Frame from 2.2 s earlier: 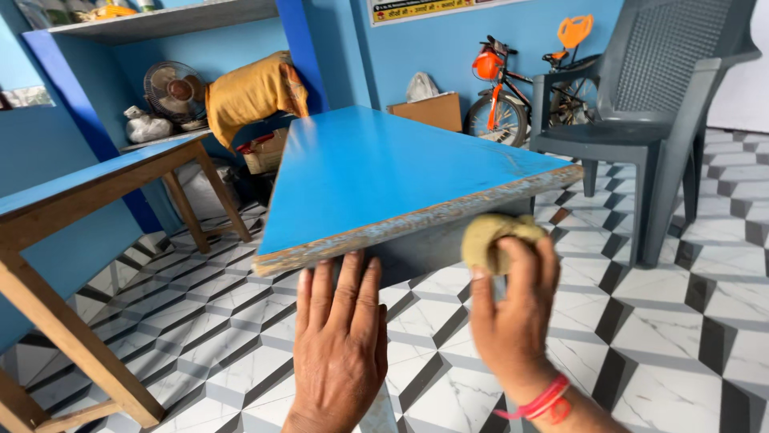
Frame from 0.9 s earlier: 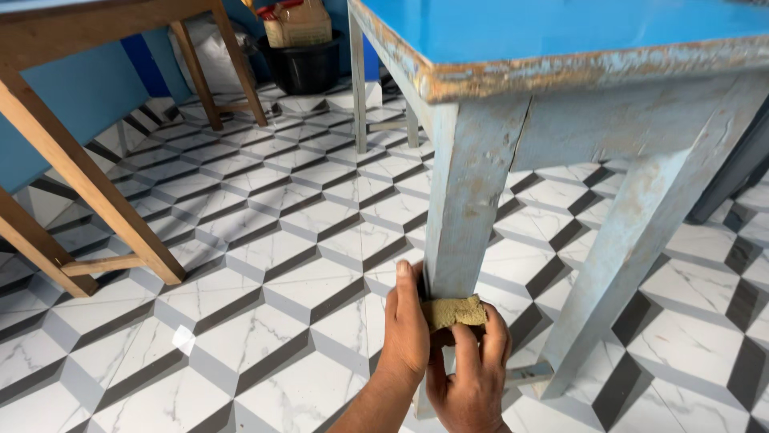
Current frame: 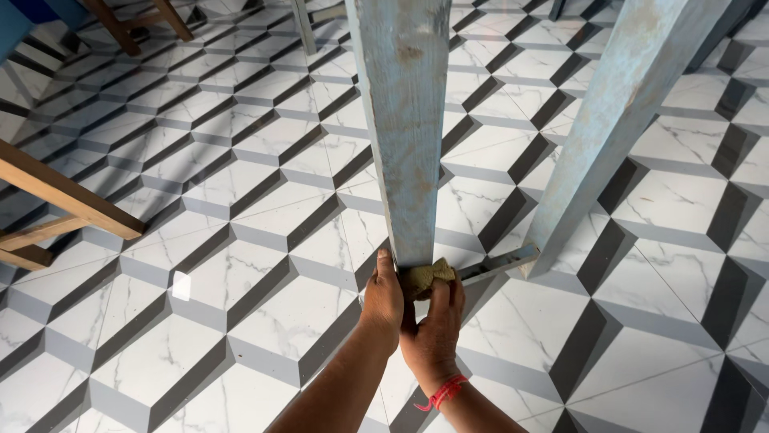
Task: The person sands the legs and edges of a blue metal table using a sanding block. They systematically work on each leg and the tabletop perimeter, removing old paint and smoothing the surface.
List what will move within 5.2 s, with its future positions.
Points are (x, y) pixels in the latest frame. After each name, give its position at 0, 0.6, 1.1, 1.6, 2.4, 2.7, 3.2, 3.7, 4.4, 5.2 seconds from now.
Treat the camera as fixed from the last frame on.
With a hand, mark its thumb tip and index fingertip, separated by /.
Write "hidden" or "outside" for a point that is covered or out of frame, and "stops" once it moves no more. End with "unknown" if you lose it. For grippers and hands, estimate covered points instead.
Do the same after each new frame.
yellow sanding pad: (427, 278) (430, 301) (423, 318) (416, 309) (419, 314) (418, 308) (420, 285) (405, 248) (388, 144) (379, 112)
left hand: (380, 253)/(408, 266) (386, 262)/(404, 277) (371, 257)/(396, 276) (366, 249)/(391, 275) (375, 248)/(397, 262) (372, 246)/(398, 253) (371, 242)/(393, 253) (351, 209)/(368, 217) (300, 141)/(351, 125) (311, 134)/(324, 98)
right hand: (403, 301)/(427, 281) (424, 296)/(418, 290) (424, 305)/(413, 297) (423, 302)/(412, 290) (425, 305)/(413, 297) (425, 303)/(412, 296) (419, 284)/(404, 286) (363, 265)/(387, 241) (352, 189)/(394, 141) (347, 162)/(385, 85)

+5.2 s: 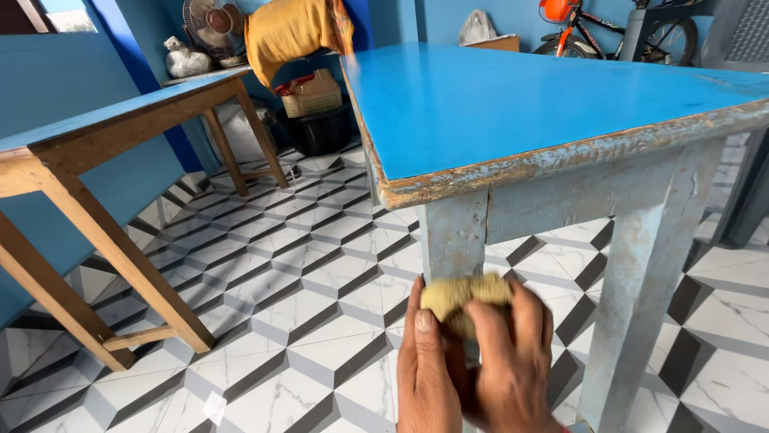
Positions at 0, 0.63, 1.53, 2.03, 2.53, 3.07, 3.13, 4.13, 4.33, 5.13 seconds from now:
yellow sanding pad: (465, 301) (487, 276) outside outside outside outside outside outside outside outside
left hand: (418, 305)/(423, 276) (425, 321)/(416, 281) (428, 350)/(419, 321) (431, 356)/(423, 328) (429, 356)/(418, 328) (447, 386)/(412, 372) (447, 390)/(414, 382) (464, 414)/(425, 396) stops
right hand: (440, 328)/(470, 287) (483, 317)/(490, 274) outside outside outside outside outside outside outside outside

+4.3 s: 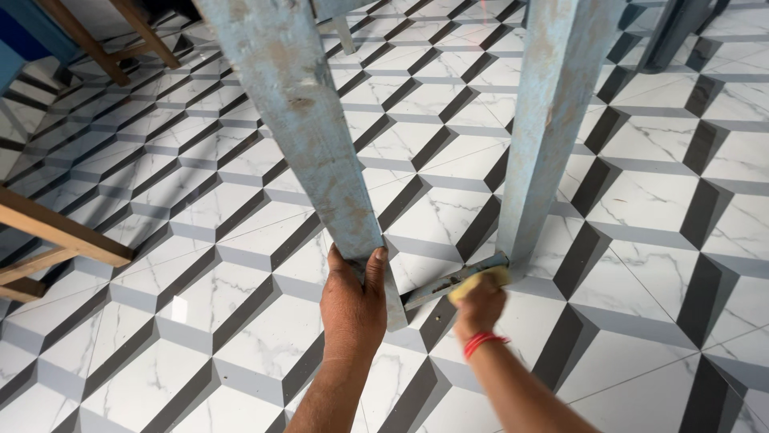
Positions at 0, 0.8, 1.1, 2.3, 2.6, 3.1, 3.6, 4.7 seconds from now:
yellow sanding pad: (478, 284) (407, 317) (402, 318) (404, 279) (442, 277) (473, 268) (501, 264) outside
left hand: (381, 252)/(345, 243) (377, 252)/(348, 244) (377, 252)/(345, 244) (367, 254)/(353, 242) (368, 259)/(349, 247) (373, 265)/(347, 250) (369, 259)/(341, 280) outside
right hand: (487, 274)/(479, 276) (416, 311)/(408, 309) (409, 310)/(402, 309) (403, 293)/(414, 278) (440, 290)/(445, 275) (463, 291)/(465, 271) (502, 272)/(506, 263) outside

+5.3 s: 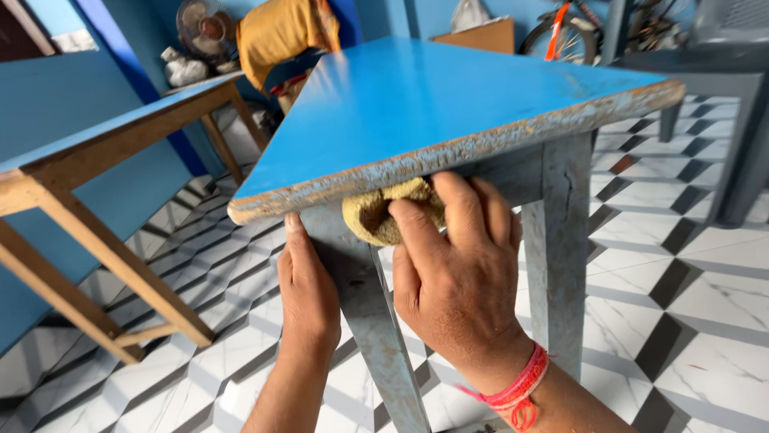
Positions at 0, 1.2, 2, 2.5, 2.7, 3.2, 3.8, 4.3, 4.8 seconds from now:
yellow sanding pad: (390, 212) (321, 236) (344, 235) (278, 256) (246, 239) (280, 242) (291, 207) (300, 215) (309, 255)
left hand: (286, 218)/(340, 233) (301, 234)/(351, 248) (361, 274)/(401, 271) (292, 246)/(346, 273) (284, 234)/(337, 266) (253, 263)/(253, 226) (285, 213)/(282, 193) (297, 227)/(289, 205) (300, 279)/(295, 256)
right hand: (393, 246)/(390, 207) (320, 256)/(319, 228) (350, 265)/(340, 240) (288, 294)/(278, 257) (260, 283)/(250, 239) (290, 282)/(286, 239) (366, 281)/(388, 242) (367, 281)/(381, 247) (352, 264)/(353, 240)

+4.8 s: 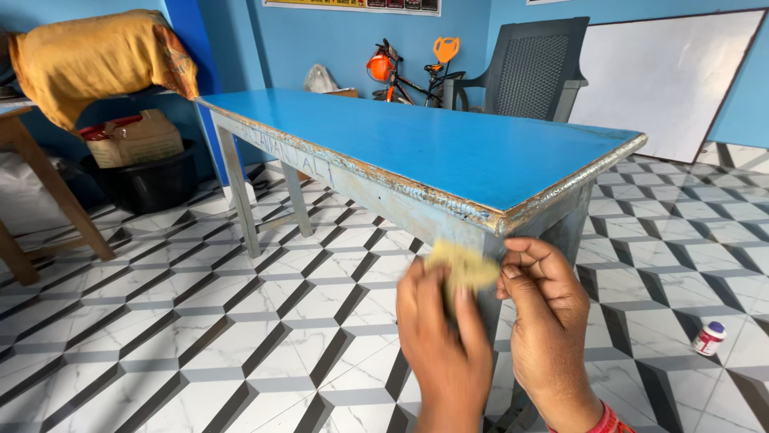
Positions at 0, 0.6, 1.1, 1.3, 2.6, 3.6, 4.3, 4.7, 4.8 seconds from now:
yellow sanding pad: (461, 267) (424, 337) (408, 389) (408, 387) outside outside outside outside outside
left hand: (460, 294)/(442, 272) (430, 339)/(412, 325) (414, 399)/(401, 387) (413, 400)/(399, 390) outside outside outside outside outside
right hand: (510, 265)/(503, 242) (477, 268)/(480, 276) (446, 343)/(453, 346) (447, 348)/(449, 348) (426, 415)/(428, 416) outside/(415, 424) outside/(413, 428) outside/(413, 429) outside

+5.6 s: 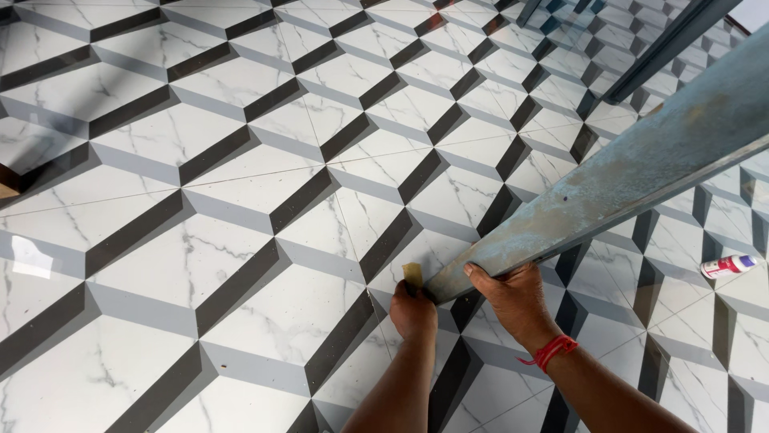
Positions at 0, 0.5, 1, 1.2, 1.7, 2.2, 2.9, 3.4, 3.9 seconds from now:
yellow sanding pad: (413, 275) (413, 265) (419, 275) (431, 279) (436, 276) (448, 270) outside hidden hidden
left hand: (420, 293)/(416, 286) (413, 281)/(413, 275) (425, 292)/(421, 288) (437, 294)/(433, 289) (433, 279)/(434, 287) (441, 272)/(444, 280) outside unknown
right hand: (469, 269)/(468, 264) (471, 267)/(470, 266) (478, 268)/(477, 266) (474, 265)/(473, 264) (474, 267)/(472, 268) (475, 271)/(473, 277) (758, 193)/(671, 175) outside outside

